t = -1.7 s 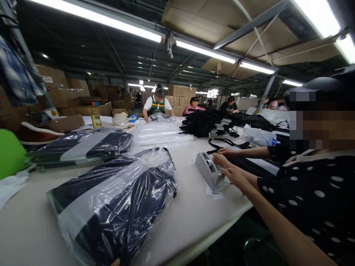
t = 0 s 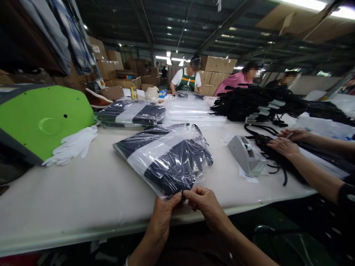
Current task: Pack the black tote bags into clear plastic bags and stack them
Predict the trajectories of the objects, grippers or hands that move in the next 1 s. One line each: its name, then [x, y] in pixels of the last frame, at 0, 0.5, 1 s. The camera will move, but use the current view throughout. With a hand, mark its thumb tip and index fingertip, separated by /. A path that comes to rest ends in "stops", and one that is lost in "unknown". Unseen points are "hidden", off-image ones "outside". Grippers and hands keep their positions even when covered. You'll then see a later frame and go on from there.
right hand: [184, 190]/[191, 201] [186, 201]/[191, 195] [177, 197]/[184, 182]

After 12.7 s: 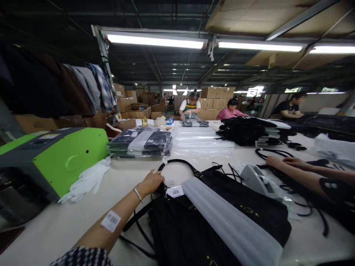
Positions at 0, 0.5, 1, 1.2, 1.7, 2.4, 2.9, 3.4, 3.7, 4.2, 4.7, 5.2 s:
black tote bag with white band: [222, 222] [217, 217] [190, 186] [192, 186] [191, 185] stops
left hand: [160, 182]/[163, 184] outside outside [210, 225]/[212, 215] [224, 255]/[218, 218] [215, 221]/[228, 213] [216, 191]/[218, 198] [213, 185]/[216, 185] [198, 169]/[195, 162] [222, 228]/[227, 207] [213, 192]/[216, 186] [226, 222]/[236, 209]

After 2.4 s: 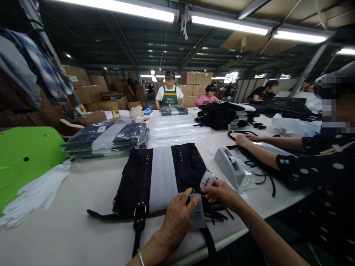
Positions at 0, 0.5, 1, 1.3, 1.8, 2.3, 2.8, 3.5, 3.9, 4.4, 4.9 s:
left hand: [187, 208]/[199, 198] [186, 181]/[189, 187] [186, 174]/[189, 173] [172, 160]/[169, 153] [193, 214]/[198, 193] [186, 181]/[190, 174] [196, 208]/[205, 194] [184, 175]/[185, 176] [171, 173]/[175, 173] [174, 181]/[177, 183] [172, 181]/[176, 179]
right hand: [204, 187]/[203, 185] [200, 173]/[198, 172] [194, 180]/[192, 179] [198, 175]/[196, 176] [194, 164]/[195, 165] [199, 163]/[200, 164] [201, 165]/[202, 166] [191, 168]/[193, 170] [188, 175]/[188, 167] [172, 169]/[175, 167] [169, 171]/[170, 169]

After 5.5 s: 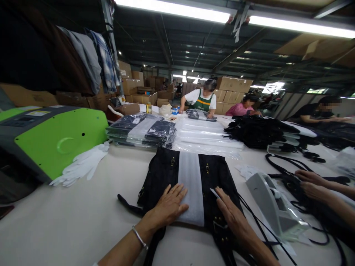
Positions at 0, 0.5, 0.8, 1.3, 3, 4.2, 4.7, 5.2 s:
black tote bag with white band: [190, 187] [188, 186] [188, 185] [189, 188] [183, 190] [184, 189] stops
left hand: [187, 206]/[187, 190] [137, 204]/[137, 212] [140, 190]/[142, 192] [158, 177]/[157, 176] unknown
right hand: [213, 203]/[211, 191] [203, 207]/[205, 193] [203, 207]/[204, 193] [202, 207]/[204, 193] [158, 182]/[157, 172] [223, 186]/[223, 184] [221, 190]/[220, 187] [219, 186]/[217, 185]

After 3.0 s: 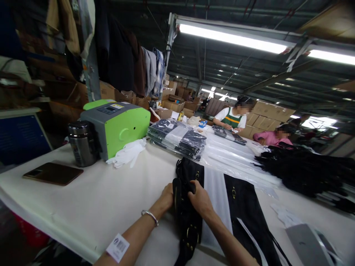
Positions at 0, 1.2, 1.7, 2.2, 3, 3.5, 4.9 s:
black tote bag with white band: [217, 211] [214, 209] [216, 208] [214, 207] [207, 205] [204, 204] [213, 214]
right hand: [192, 192]/[191, 181] [265, 225]/[262, 222] [260, 228]/[257, 223] [256, 222]/[252, 220] [239, 183]/[237, 185] [242, 190]/[238, 188] [268, 246]/[273, 251]

